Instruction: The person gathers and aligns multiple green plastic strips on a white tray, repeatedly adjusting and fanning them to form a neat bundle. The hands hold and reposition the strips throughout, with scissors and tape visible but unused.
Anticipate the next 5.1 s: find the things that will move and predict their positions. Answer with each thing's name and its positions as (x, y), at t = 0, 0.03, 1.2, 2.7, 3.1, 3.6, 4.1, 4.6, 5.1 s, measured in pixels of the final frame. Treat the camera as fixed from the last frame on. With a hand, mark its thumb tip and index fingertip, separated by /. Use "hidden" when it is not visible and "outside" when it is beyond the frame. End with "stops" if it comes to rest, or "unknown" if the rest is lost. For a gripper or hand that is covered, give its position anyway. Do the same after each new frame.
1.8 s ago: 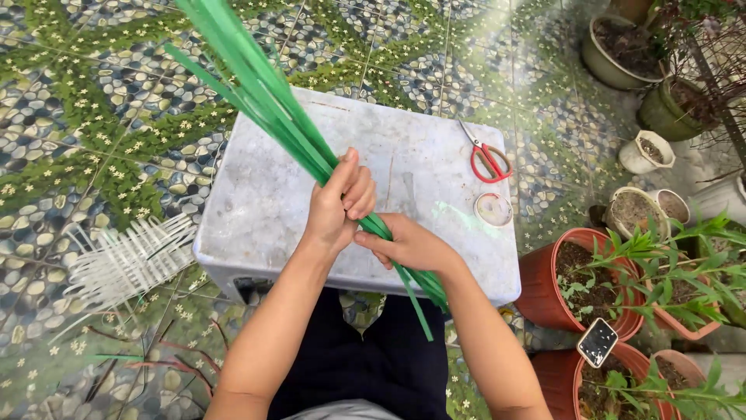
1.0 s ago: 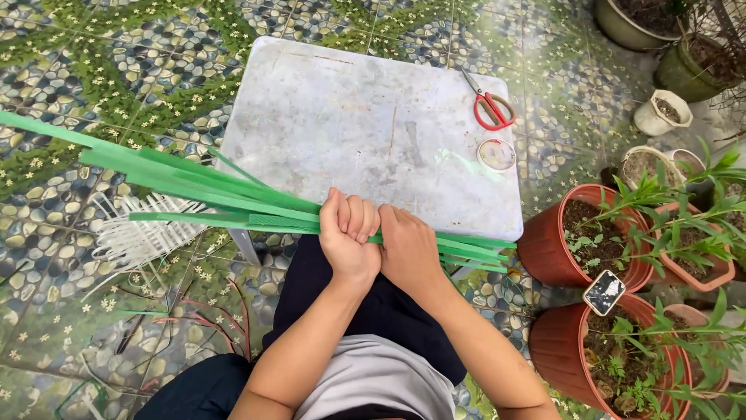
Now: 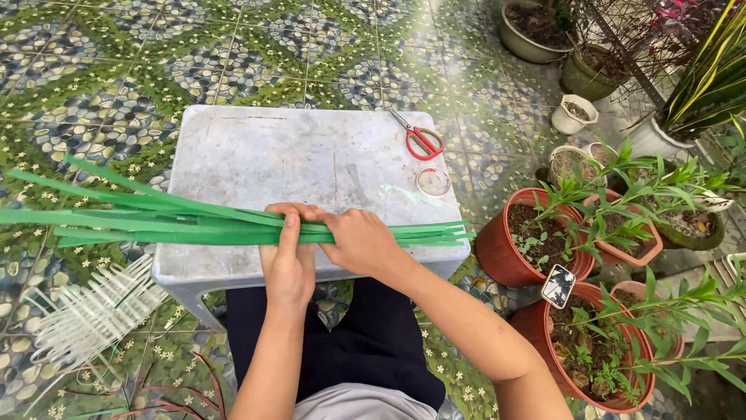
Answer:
bundle of green plastic strips: (256, 229) (259, 221) (297, 185) (292, 168) (303, 177) (320, 161) (335, 169) (338, 171) (334, 165)
left hand: (294, 213)/(296, 216) (293, 212)/(287, 207) (304, 192)/(294, 184) (294, 175)/(282, 192) (309, 187)/(286, 205) (307, 203)/(276, 195) (317, 209)/(289, 194) (278, 210)/(284, 194) (265, 179)/(276, 179)
right hand: (325, 239)/(333, 239) (327, 233)/(335, 233) (321, 184)/(319, 174) (385, 165)/(376, 162) (414, 155)/(394, 163) (396, 160)/(378, 157) (380, 168)/(371, 168) (381, 178)/(378, 180) (369, 182)/(361, 188)

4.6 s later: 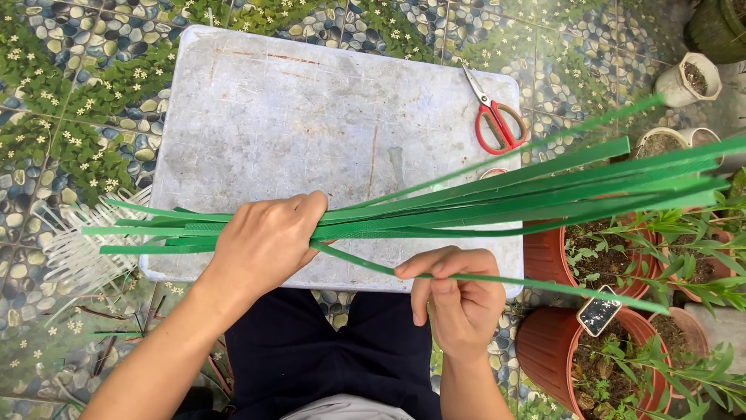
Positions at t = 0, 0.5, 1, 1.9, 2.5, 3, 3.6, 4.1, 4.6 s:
bundle of green plastic strips: (379, 218) (374, 209) (368, 196) (387, 242) (439, 241) (449, 235) (452, 230) (452, 224) (483, 205)
left hand: (289, 238)/(298, 225) (273, 205)/(288, 210) (302, 210)/(299, 210) (382, 255)/(353, 261) (380, 270)/(356, 192) (436, 230)/(450, 222) (439, 223)/(445, 224) (428, 221)/(457, 205) (360, 250)/(350, 246)
right hand: (444, 274)/(439, 275) (423, 261)/(409, 263) (447, 244)/(433, 244) (409, 244)/(392, 198) (435, 219)/(406, 246) (422, 223)/(406, 247) (419, 216)/(404, 224) (414, 215)/(396, 211) (487, 188)/(453, 214)

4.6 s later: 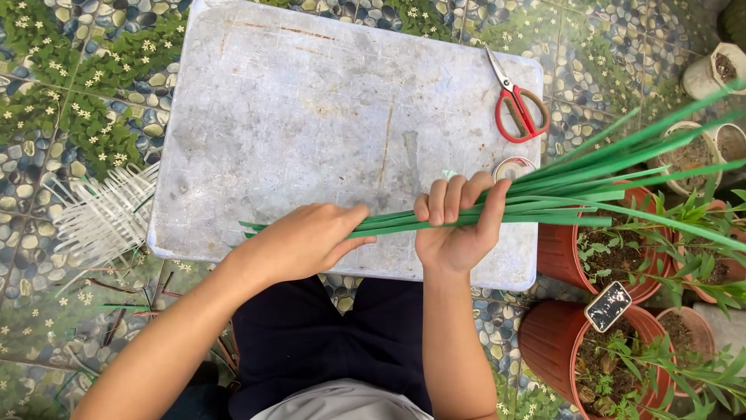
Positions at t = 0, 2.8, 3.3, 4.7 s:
bundle of green plastic strips: (501, 203) (452, 44) (465, 19) (396, 82)
left hand: (370, 243)/(359, 238) (392, 160)/(374, 165) (326, 133)/(339, 129) (407, 148)/(390, 162)
right hand: (506, 185)/(469, 210) outside outside/(449, 11) (347, 84)/(359, 108)

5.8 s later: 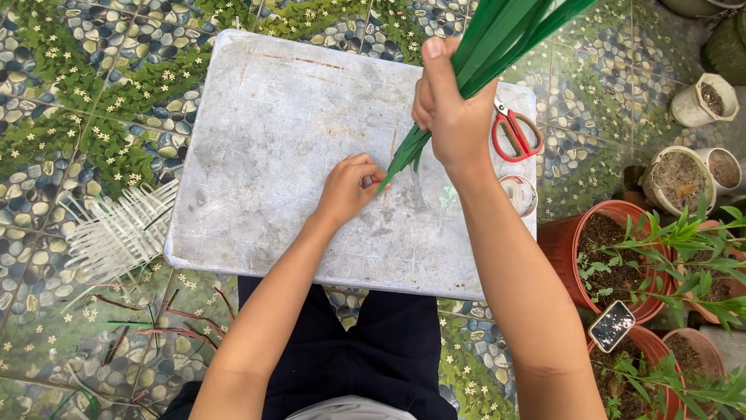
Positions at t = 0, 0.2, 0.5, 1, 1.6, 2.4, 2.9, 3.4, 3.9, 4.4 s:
bundle of green plastic strips: (472, 72) (453, 87) (438, 97) (437, 103) (438, 96) (443, 89) (371, 156) (376, 152) (388, 159) (382, 169)
left hand: (386, 188)/(385, 184) (386, 186)/(381, 185) (389, 191)/(369, 189) (411, 201)/(406, 152) (413, 162)/(399, 179) (414, 194)/(405, 207) (376, 228)/(383, 251) (373, 226)/(383, 243) (365, 224)/(390, 261) (354, 221)/(380, 231)
right hand: (430, 45)/(433, 80) (410, 73)/(425, 103) (395, 85)/(414, 108) (398, 97)/(400, 133) (389, 101)/(398, 135) (412, 94)/(404, 129) (362, 182)/(360, 178) (362, 198)/(362, 200) (378, 205)/(368, 199) (375, 205)/(367, 200)

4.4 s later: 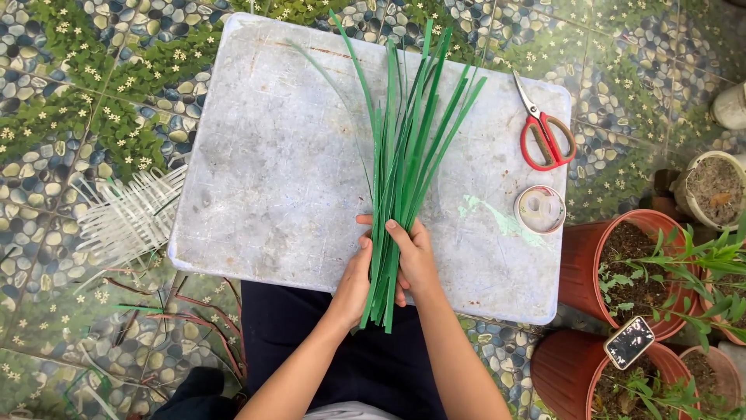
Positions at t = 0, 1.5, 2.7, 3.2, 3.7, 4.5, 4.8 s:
bundle of green plastic strips: (399, 181) (390, 183) (385, 187) (383, 187) (385, 187) (405, 187) (411, 180)
left hand: (365, 237)/(393, 246) (389, 251)/(393, 255) (388, 254)/(391, 258) (375, 246)/(392, 259) (384, 244)/(388, 251) (390, 251)/(396, 256) (365, 246)/(387, 290)
right hand: (389, 221)/(381, 213) (376, 221)/(376, 234) (382, 226)/(377, 238) (393, 238)/(393, 250) (376, 222)/(374, 217) (370, 228)/(364, 222) (357, 231)/(358, 247)

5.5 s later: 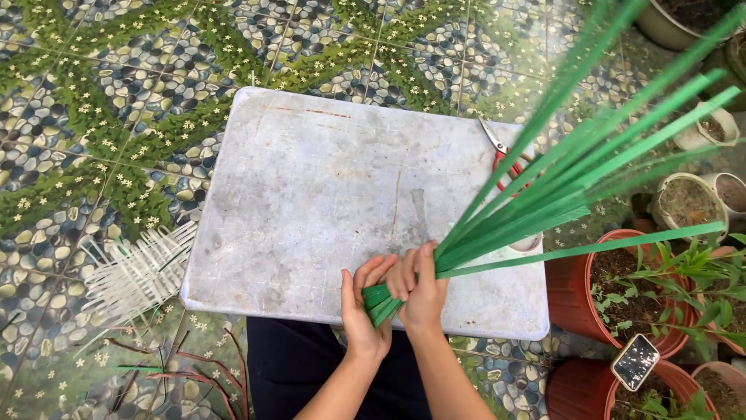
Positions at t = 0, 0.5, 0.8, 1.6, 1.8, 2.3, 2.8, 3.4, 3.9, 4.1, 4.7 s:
bundle of green plastic strips: (507, 216) (521, 210) (602, 240) (540, 177) (487, 152) (432, 157) (460, 159) (474, 155) (446, 147) (444, 145) (423, 160)
left hand: (344, 272)/(381, 260) (353, 275)/(391, 262) (350, 288)/(373, 270) (320, 264)/(340, 260) stops
right hand: (423, 245)/(415, 276) (428, 242)/(421, 275) (545, 227)/(510, 245) (489, 200)/(480, 232) (455, 197)/(459, 229) (417, 212)/(419, 252) (424, 209)/(423, 247) (420, 217)/(431, 245) (410, 215)/(427, 245) (400, 217)/(416, 245) (393, 231)/(400, 267)

